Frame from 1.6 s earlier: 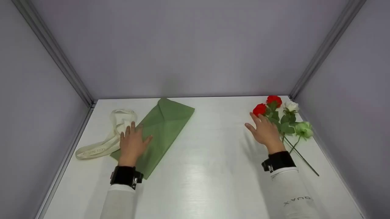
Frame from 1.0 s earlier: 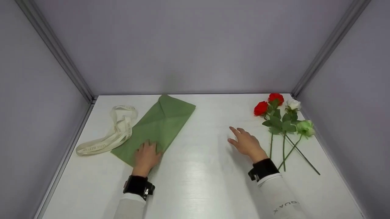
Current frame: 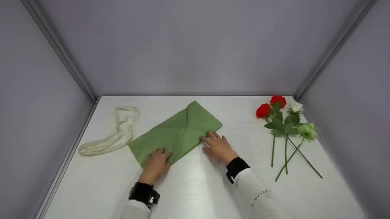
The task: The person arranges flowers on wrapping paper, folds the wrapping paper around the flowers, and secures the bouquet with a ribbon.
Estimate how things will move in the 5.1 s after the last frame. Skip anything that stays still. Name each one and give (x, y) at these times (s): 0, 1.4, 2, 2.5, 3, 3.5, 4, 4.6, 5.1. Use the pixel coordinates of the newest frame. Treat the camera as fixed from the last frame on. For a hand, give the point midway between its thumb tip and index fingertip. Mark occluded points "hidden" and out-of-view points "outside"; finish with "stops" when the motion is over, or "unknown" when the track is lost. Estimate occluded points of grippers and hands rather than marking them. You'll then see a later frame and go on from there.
green and yellow wrapping paper: (177, 133) (195, 131) (200, 133) (200, 132) (199, 133) (199, 133) (199, 133) (199, 131) (196, 129)
left hand: (172, 156) (173, 155) (195, 156) (197, 156) (197, 156) (197, 156) (197, 157) (196, 154) (184, 130)
right hand: (202, 141) (214, 150) (210, 158) (225, 138) (235, 131) unknown

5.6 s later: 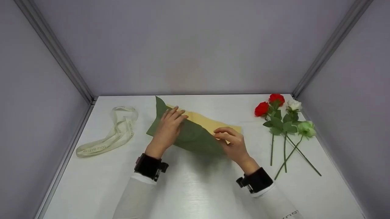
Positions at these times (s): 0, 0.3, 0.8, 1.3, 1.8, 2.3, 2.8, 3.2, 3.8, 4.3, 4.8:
green and yellow wrapping paper: (194, 133) (194, 132) (187, 131) (187, 135) (185, 137) (185, 138) (193, 139) (197, 140) stops
left hand: (186, 119) (187, 125) (182, 131) (176, 145) (169, 154) stops
right hand: (215, 135) (221, 130) (220, 141) (227, 143) (227, 143) (222, 144) (216, 149) (222, 148) (223, 148) (238, 139) (296, 148)

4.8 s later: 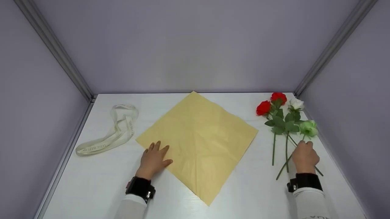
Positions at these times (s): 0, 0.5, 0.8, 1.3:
right hand: (298, 147) (304, 157) (305, 156) (297, 150)

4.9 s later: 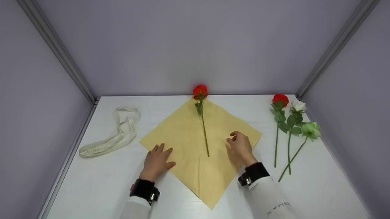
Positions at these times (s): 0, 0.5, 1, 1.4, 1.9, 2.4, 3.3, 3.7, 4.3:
red rose: (278, 128) (278, 128) (279, 128) (278, 128) (269, 121) (231, 107) (198, 114) (198, 117) (196, 120)
right hand: (229, 136) (268, 143) (277, 149) (277, 150) (268, 143) (231, 134) (204, 139) (204, 143) (203, 145)

